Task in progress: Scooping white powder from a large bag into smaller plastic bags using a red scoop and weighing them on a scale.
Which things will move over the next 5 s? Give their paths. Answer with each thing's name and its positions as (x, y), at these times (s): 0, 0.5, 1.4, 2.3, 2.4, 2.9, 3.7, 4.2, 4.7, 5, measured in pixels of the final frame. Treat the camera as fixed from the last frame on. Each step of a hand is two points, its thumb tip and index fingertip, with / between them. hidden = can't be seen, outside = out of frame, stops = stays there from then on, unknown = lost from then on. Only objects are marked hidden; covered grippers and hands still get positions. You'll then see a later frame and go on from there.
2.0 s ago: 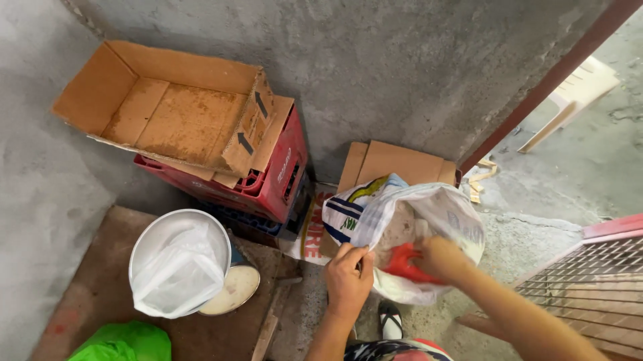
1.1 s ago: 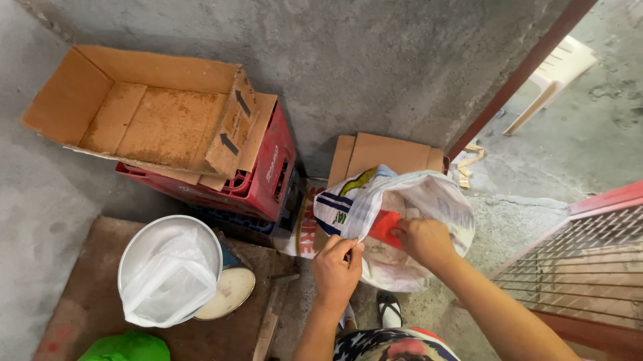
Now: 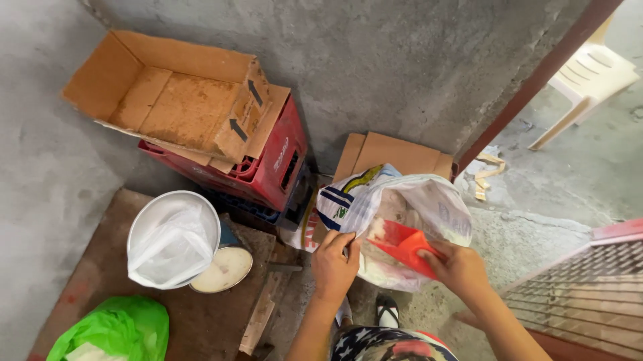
red plastic scoop: (409, 248) (426, 246) (172, 266) (290, 266) (332, 258) (454, 253) (393, 256) (385, 247) (397, 246) (403, 243)
left hand: (359, 240)/(354, 234) (309, 258)/(300, 249) (166, 285)/(159, 258) (181, 301)/(164, 279) (216, 298)/(200, 278) (357, 274)/(343, 256) (347, 255)/(345, 252) stops
right hand: (421, 256)/(429, 245) (460, 259)/(464, 238) (181, 270)/(194, 259) (313, 268)/(318, 253) (358, 255)/(358, 249) (472, 248)/(473, 245) (398, 255)/(407, 248) (392, 243)/(401, 240) (404, 250)/(415, 249) (414, 246)/(422, 246)

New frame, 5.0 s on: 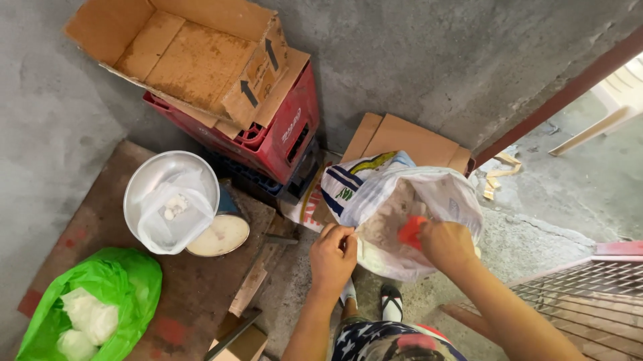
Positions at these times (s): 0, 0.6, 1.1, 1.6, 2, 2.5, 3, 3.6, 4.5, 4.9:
red plastic scoop: (412, 232) (416, 234) (400, 228) (408, 232) (441, 262) (311, 264) (167, 240) (175, 265) (442, 265) (377, 238)
left hand: (353, 234)/(351, 232) (357, 237)/(356, 235) (358, 238)/(356, 236) (361, 239)/(357, 236) (352, 264)/(350, 260) (202, 296)/(191, 288) (150, 266)/(140, 252) (138, 279)/(121, 265) (358, 268)/(342, 247) (351, 263)/(339, 240)
right hand: (424, 236)/(431, 237) (424, 239)/(435, 239) (408, 234)/(417, 230) (422, 241)/(428, 230) (475, 275)/(475, 255) (347, 267)/(343, 240) (187, 240)/(187, 234) (195, 271)/(205, 245) (461, 271)/(470, 258) (387, 245)/(396, 243)

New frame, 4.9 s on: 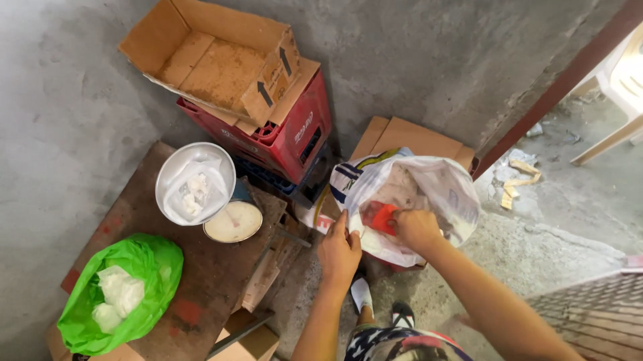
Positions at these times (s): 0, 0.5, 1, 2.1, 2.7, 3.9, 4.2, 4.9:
red plastic scoop: (382, 218) (384, 219) (385, 214) (394, 212) (414, 233) (203, 214) (180, 206) (283, 215)
left hand: (356, 232)/(345, 211) (354, 227)/(345, 204) (353, 228)/(346, 205) (361, 233)/(351, 209) (355, 236)/(341, 213) (186, 230)/(176, 208) (177, 230)/(170, 203) (161, 240)/(140, 224)
right hand: (391, 223)/(400, 222) (395, 218)/(401, 213) (393, 220)/(403, 221) (402, 219)/(409, 216) (435, 246)/(443, 232) (212, 215)/(222, 201) (195, 215)/(200, 215) (300, 211)/(309, 208)

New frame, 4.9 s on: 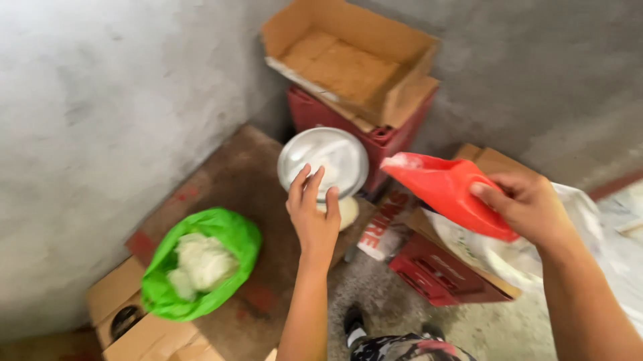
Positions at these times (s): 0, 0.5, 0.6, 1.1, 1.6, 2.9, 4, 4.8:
red plastic scoop: (448, 191) (578, 259) (563, 258) (466, 219) (489, 221) (486, 231) (493, 235) (549, 251)
left hand: (335, 190)/(323, 170) (476, 226)/(466, 206) (487, 231)/(473, 210) (479, 220)/(473, 220) (476, 214)/(471, 213) (477, 219)/(474, 218) (482, 221)/(477, 220) (499, 228)/(495, 218)
right hand: (478, 186)/(478, 188) (611, 261)/(603, 265) (586, 260)/(591, 261) (479, 226)/(481, 226) (509, 232)/(507, 229) (498, 237)/(505, 238) (501, 243)/(508, 241) (583, 269)/(584, 257)

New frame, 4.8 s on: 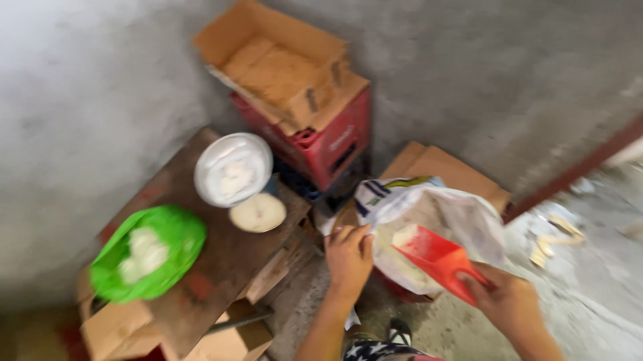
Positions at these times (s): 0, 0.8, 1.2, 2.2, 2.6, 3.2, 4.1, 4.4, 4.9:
red plastic scoop: (439, 259) (273, 206) (240, 186) (339, 218) (478, 263) (425, 245) (407, 228) (419, 236) (413, 234)
left hand: (371, 236)/(369, 226) (235, 227)/(223, 209) (223, 208)/(216, 193) (262, 233)/(252, 216) (353, 246)/(349, 228) (364, 245)/(359, 246) stops
right hand: (464, 279)/(472, 266) (291, 213)/(297, 200) (251, 192)/(253, 189) (354, 231)/(367, 217) (501, 282)/(519, 273) (433, 251)/(442, 248) (409, 232)/(417, 234) (427, 239)/(439, 243) (418, 242)/(425, 238)

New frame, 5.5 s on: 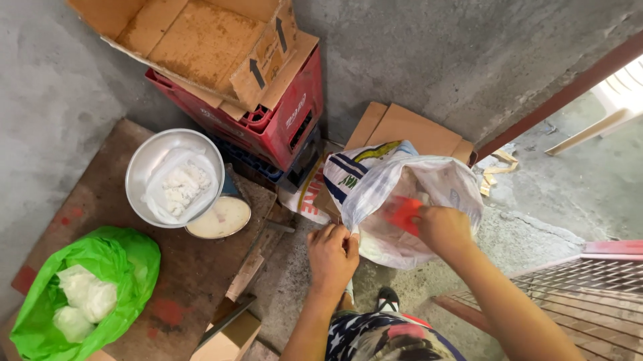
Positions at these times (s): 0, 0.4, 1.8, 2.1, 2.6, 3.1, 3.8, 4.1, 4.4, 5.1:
red plastic scoop: (404, 214) (409, 224) (424, 239) (435, 259) (353, 271) (184, 230) (152, 213) (177, 228) (326, 218) (422, 236)
left hand: (357, 236)/(348, 241) (359, 236)/(351, 242) (361, 245)/(352, 246) (369, 269)/(360, 263) (268, 295)/(258, 287) (166, 242)/(152, 219) (147, 239)/(140, 217) (139, 250)/(109, 227) (218, 254)/(197, 235) (351, 241)/(344, 225)
right hand: (416, 219)/(424, 222) (418, 230)/(427, 230) (442, 252)/(451, 236) (464, 277)/(470, 256) (382, 282)/(388, 258) (201, 236)/(206, 220) (177, 223)/(178, 219) (204, 243)/(214, 220) (354, 234)/(365, 213) (437, 241)/(443, 229)

